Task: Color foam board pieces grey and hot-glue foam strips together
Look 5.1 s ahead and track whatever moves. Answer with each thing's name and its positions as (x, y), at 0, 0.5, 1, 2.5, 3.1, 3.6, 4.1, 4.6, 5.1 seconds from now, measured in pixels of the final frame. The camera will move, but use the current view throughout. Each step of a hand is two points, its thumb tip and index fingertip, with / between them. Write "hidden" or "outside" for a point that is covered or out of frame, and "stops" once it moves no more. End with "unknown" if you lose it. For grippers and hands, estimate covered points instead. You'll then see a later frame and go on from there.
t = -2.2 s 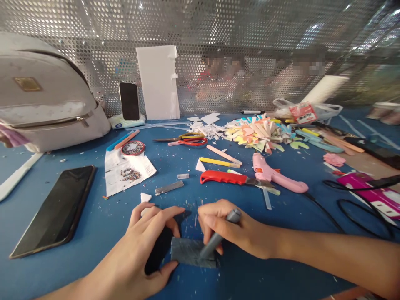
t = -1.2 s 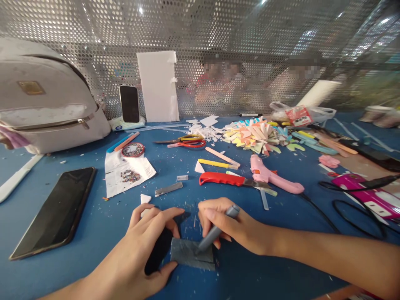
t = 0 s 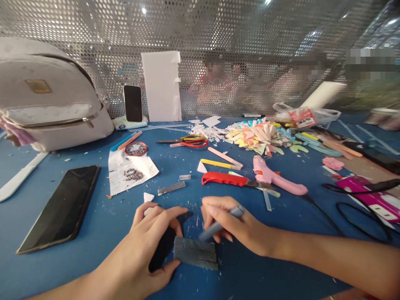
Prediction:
grey marker pen: (221, 224) (222, 229) (222, 225) (222, 222) (227, 227) (227, 227) (223, 239) (223, 239) (220, 236)
bunch of grey foam strips: (196, 253) (196, 253) (195, 253) (195, 253) (202, 250) (203, 250) (204, 256) stops
left hand: (165, 252)/(187, 214) (165, 250)/(187, 213) (165, 252)/(186, 215) (165, 252)/(187, 214) (177, 248)/(194, 212) (173, 250)/(190, 211) stops
right hand: (205, 204)/(211, 230) (206, 208)/(215, 236) (206, 203)/(212, 233) (208, 200)/(217, 231) (211, 202)/(219, 234) (212, 204)/(219, 234) (203, 223)/(213, 245) (202, 223)/(212, 247) (201, 223)/(209, 243)

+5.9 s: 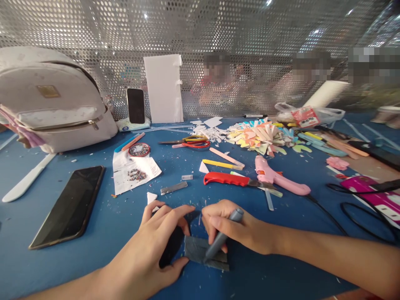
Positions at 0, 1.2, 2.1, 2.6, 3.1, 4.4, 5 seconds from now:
grey marker pen: (223, 236) (233, 230) (233, 237) (231, 256) (243, 245) (231, 248) (232, 252)
bunch of grey foam strips: (206, 253) (204, 266) (203, 268) (187, 269) (192, 269) (189, 255) (189, 256)
left hand: (176, 247)/(195, 211) (170, 248)/(203, 212) (172, 238)/(202, 212) (175, 228)/(198, 205) (193, 281)/(200, 218) (169, 256)/(195, 212) (171, 255)/(195, 214)
right hand: (205, 218)/(214, 241) (217, 210)/(225, 238) (215, 222)/(224, 247) (217, 262)/(228, 265) (230, 229)/(231, 255) (213, 245)/(226, 256) (213, 250)/(224, 258)

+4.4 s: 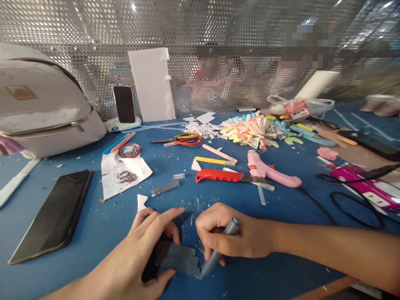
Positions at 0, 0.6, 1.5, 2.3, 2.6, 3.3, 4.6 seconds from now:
grey marker pen: (219, 248) (220, 253) (222, 245) (214, 230) (221, 237) (221, 234) (217, 226)
right hand: (199, 248)/(215, 256) (199, 253)/(213, 258) (201, 233)/(215, 253) (201, 221)/(212, 243) (200, 218)/(212, 245) (201, 216)/(214, 244) (200, 211)/(212, 239)

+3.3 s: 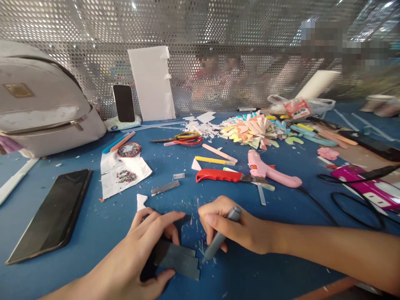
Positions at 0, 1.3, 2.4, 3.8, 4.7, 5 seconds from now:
grey marker pen: (221, 235) (217, 227) (222, 243) (221, 251) (228, 243) (228, 243)
left hand: (159, 259)/(184, 218) (161, 257)/(184, 218) (160, 257)/(185, 218) (159, 259)/(184, 218) (165, 259)/(187, 218) (156, 267)/(169, 207)
right hand: (201, 217)/(214, 245) (200, 211)/(212, 240) (204, 234)/(218, 258) (202, 246)/(219, 261) (209, 231)/(223, 258) (209, 230)/(224, 258)

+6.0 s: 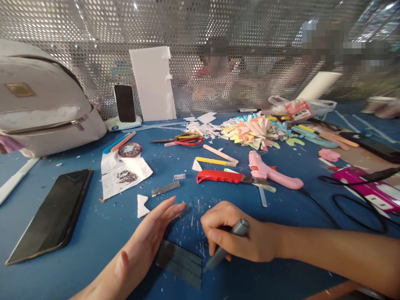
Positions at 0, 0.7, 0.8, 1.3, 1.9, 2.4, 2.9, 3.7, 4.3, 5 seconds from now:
grey marker pen: (227, 245) (228, 244) (228, 244) (228, 244) (228, 244) (213, 259) (226, 242) (236, 233) (235, 231) (214, 221)
bunch of grey foam strips: (179, 263) (179, 264) (179, 264) (180, 264) (181, 270) (182, 276) (175, 248) (175, 206) (177, 204) (179, 255)
single grey foam strip: (166, 188) (166, 188) (166, 188) (166, 188) (166, 188) (166, 188) (166, 188) (166, 188) (174, 210) (187, 241)
left hand: (121, 246)/(173, 201) (175, 288)/(183, 206) (174, 282)/(183, 209) (156, 265)/(179, 208) (156, 268)/(178, 207) (156, 273)/(182, 212) (152, 238)/(168, 189) (161, 205)/(167, 167) (161, 209)/(173, 168) (155, 257)/(183, 200)
right hand: (205, 232)/(222, 258) (207, 232)/(221, 258) (206, 231)/(221, 257) (208, 232)/(223, 258) (208, 230)/(223, 256) (204, 283)/(201, 270) (215, 234)/(214, 250) (225, 218)/(222, 236) (224, 216)/(219, 235) (200, 212)/(206, 229)

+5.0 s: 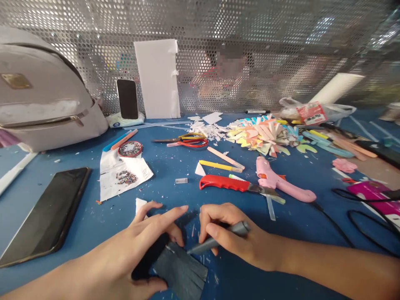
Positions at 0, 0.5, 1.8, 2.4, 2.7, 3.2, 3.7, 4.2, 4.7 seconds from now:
grey marker pen: (218, 239) (223, 242) (225, 243) (218, 237) (225, 242) (223, 237) (220, 235) (227, 241) (219, 236)
left hand: (151, 270)/(184, 212) (151, 260)/(176, 207) (153, 263)/(176, 205) (155, 259)/(174, 203) (153, 261)/(174, 205) (155, 260)/(175, 203) (153, 258)/(176, 206) (152, 263)/(174, 208) (154, 259)/(177, 207)
right hand: (203, 227)/(208, 246) (203, 226)/(215, 256) (202, 222)/(215, 255) (202, 221)/(212, 251) (203, 218)/(217, 252) (204, 214)/(215, 249) (204, 216)/(217, 252) (205, 215)/(221, 254) (203, 221)/(209, 247)

